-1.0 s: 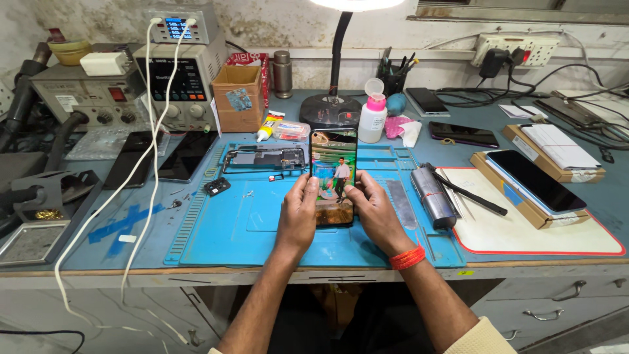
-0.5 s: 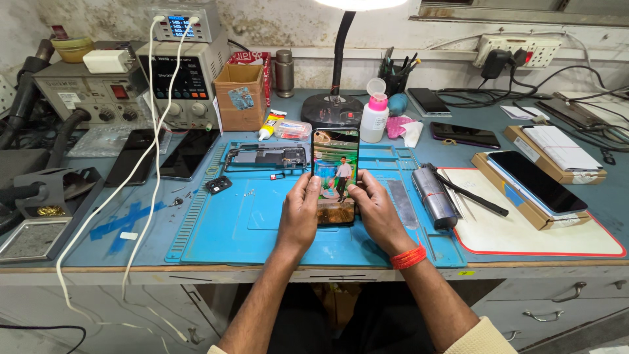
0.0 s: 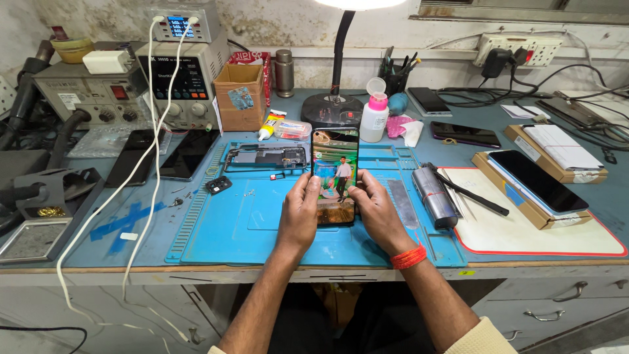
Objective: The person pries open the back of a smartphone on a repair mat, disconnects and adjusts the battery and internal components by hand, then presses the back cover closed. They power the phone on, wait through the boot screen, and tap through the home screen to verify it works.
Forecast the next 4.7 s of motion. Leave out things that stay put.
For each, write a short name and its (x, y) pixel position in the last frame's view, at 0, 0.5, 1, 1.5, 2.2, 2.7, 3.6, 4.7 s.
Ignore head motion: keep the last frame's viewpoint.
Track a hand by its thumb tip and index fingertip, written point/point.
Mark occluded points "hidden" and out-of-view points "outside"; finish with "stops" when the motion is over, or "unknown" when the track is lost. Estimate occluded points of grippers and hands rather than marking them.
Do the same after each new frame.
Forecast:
right hand: (349, 187)/(342, 183) (350, 187)/(342, 182) (349, 186)/(342, 181) (346, 186)/(340, 180) (336, 191)/(339, 179) (346, 192)/(341, 181) (336, 192)/(339, 179) (346, 178)/(341, 181)

